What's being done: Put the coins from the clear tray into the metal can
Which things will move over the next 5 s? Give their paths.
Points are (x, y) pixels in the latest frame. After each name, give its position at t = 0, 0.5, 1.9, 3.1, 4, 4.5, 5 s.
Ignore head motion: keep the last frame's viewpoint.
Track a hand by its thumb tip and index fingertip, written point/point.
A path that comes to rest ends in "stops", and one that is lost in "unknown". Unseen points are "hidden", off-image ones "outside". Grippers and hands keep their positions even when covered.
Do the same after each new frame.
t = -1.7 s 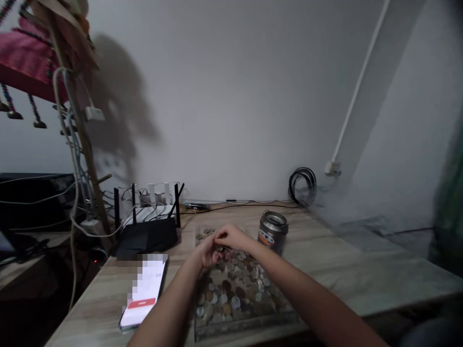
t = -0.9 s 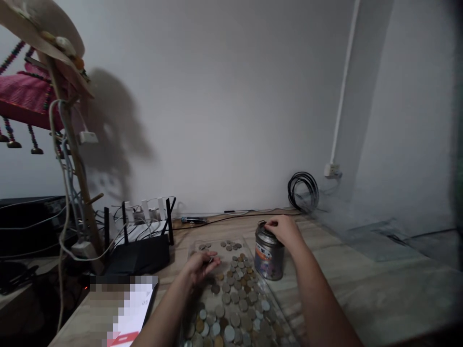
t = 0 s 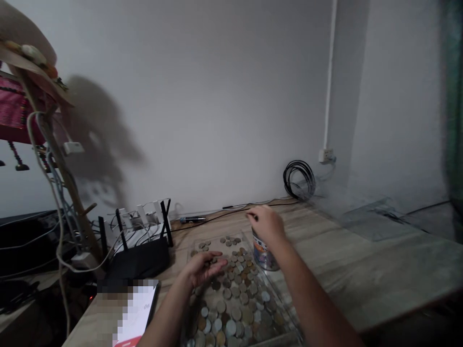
left hand: (214, 257)/(220, 254) (217, 255)/(219, 249) (209, 245)/(220, 252) (208, 242)/(220, 249) (208, 241)/(220, 248) (212, 255)/(210, 253) (227, 272)/(226, 275)
right hand: (249, 215)/(246, 215) (261, 215)/(257, 210) (219, 250)/(217, 249) (263, 218)/(262, 219) (259, 215)/(257, 214) (244, 217)/(240, 214) (228, 284)/(228, 263)

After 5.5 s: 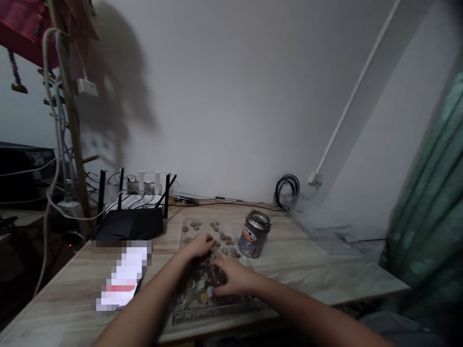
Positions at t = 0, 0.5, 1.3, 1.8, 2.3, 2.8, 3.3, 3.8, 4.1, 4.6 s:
handful of coins: (218, 277) (212, 287) (204, 243) (200, 244) (204, 249) (204, 241) (201, 239) (203, 240) (207, 239) (204, 244)
left hand: (215, 242)/(214, 249) (214, 238)/(214, 243) (212, 228)/(214, 240) (209, 230)/(211, 238) (214, 234)/(216, 247) (209, 227)/(212, 238) (208, 236)/(210, 234) (212, 231)/(215, 234) (216, 229)/(218, 231) (212, 229)/(218, 239)
right hand: (215, 300)/(209, 269) (216, 306)/(206, 295) (220, 244)/(218, 242) (247, 304)/(236, 287) (225, 266)/(223, 267) (211, 230)/(209, 234) (261, 212)/(258, 212) (229, 221)/(226, 222) (212, 234)/(210, 239) (260, 213)/(257, 212)

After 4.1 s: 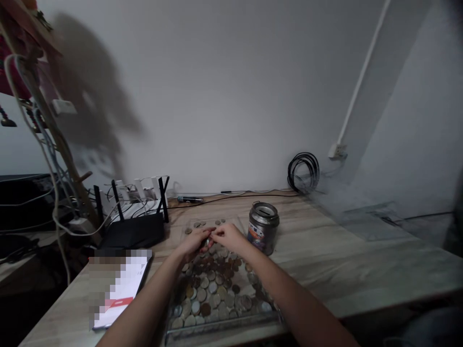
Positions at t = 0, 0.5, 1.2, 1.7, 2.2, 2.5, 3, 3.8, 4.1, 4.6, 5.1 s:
silver coin: hidden hidden hidden hidden hidden hidden hidden (214, 238) (215, 238) (267, 207) hidden
left hand: (213, 230)/(218, 231) (211, 230)/(219, 240) (207, 223)/(216, 244) (211, 245)/(218, 241) (217, 242)/(220, 236) (215, 234)/(218, 235) (210, 242)/(214, 238) (216, 240)/(215, 234) stops
right hand: (211, 236)/(210, 241) (262, 205)/(260, 203) (210, 243)/(210, 241) (254, 204)/(253, 204) (259, 200)/(256, 198) (210, 239)/(209, 237) (255, 203)/(253, 202) (260, 202)/(259, 198) (214, 238)/(212, 236) (265, 205)/(265, 206) (226, 221)/(224, 219)

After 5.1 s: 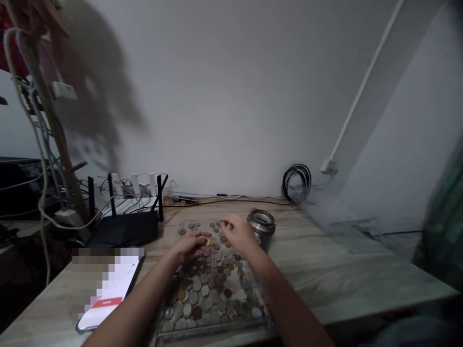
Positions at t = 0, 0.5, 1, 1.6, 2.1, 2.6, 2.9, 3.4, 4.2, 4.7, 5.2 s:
handful of coins: hidden hidden hidden hidden hidden hidden hidden hidden hidden (238, 297) (220, 265)
left hand: (209, 241)/(211, 235) (209, 237)/(213, 238) (208, 235)/(210, 237) (204, 226)/(216, 242) (200, 225)/(209, 234) (201, 221)/(215, 227) (201, 221)/(214, 230) (189, 219)/(197, 222) (195, 224)/(201, 228) (214, 244)/(214, 248) (216, 247)/(216, 251)
right hand: (224, 225)/(222, 222) (238, 216)/(234, 215) (263, 208)/(260, 203) (210, 238)/(208, 240) (261, 212)/(259, 212) (201, 252)/(197, 247) (244, 214)/(240, 214) (249, 210)/(244, 207) (225, 317)/(215, 288) (249, 312)/(239, 306) (251, 305)/(250, 306)

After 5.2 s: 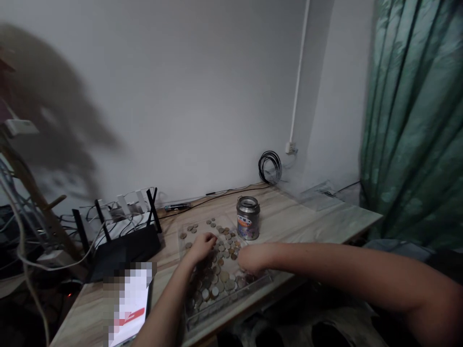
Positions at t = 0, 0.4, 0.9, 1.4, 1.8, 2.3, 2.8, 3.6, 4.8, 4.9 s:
handful of coins: (224, 251) (210, 237) (202, 236) (203, 239) (203, 237) (205, 240) stops
silver coin: hidden hidden hidden hidden (209, 229) (237, 196) hidden hidden hidden hidden
left hand: (217, 238)/(218, 242) (210, 227)/(220, 240) (202, 224)/(208, 229) (208, 232)/(208, 230) (210, 227)/(209, 232) (208, 240)/(212, 232) (212, 234)/(210, 228) (210, 237)/(211, 232) (212, 232)/(212, 233) (210, 231)/(212, 233)
right hand: (256, 274)/(255, 274) (213, 243)/(213, 242) (202, 224)/(202, 230) (249, 198)/(247, 198) (217, 213)/(214, 213) (238, 196)/(235, 196) (233, 197)/(229, 197) (248, 198)/(246, 199) (242, 194)/(242, 196) (247, 196)/(247, 197)

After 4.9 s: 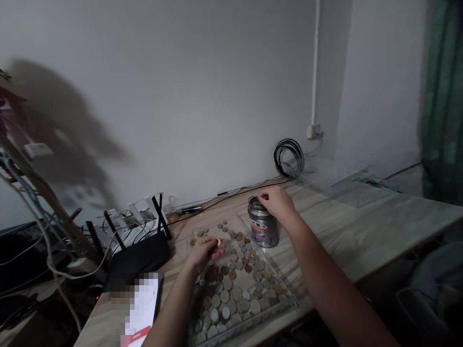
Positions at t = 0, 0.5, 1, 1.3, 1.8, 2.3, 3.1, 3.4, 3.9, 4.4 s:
left hand: (219, 240)/(221, 242) (217, 239)/(220, 238) (218, 240)/(219, 235) (218, 252)/(219, 239) (220, 245)/(221, 233) (217, 237)/(223, 239) (210, 229)/(221, 234) (210, 232)/(217, 237) (209, 234)/(212, 235) (208, 235)/(213, 235)
right hand: (259, 197)/(260, 198) (224, 222)/(224, 223) (225, 230)/(219, 228) (263, 200)/(258, 200) (220, 242)/(216, 242) (262, 200)/(259, 200) unknown

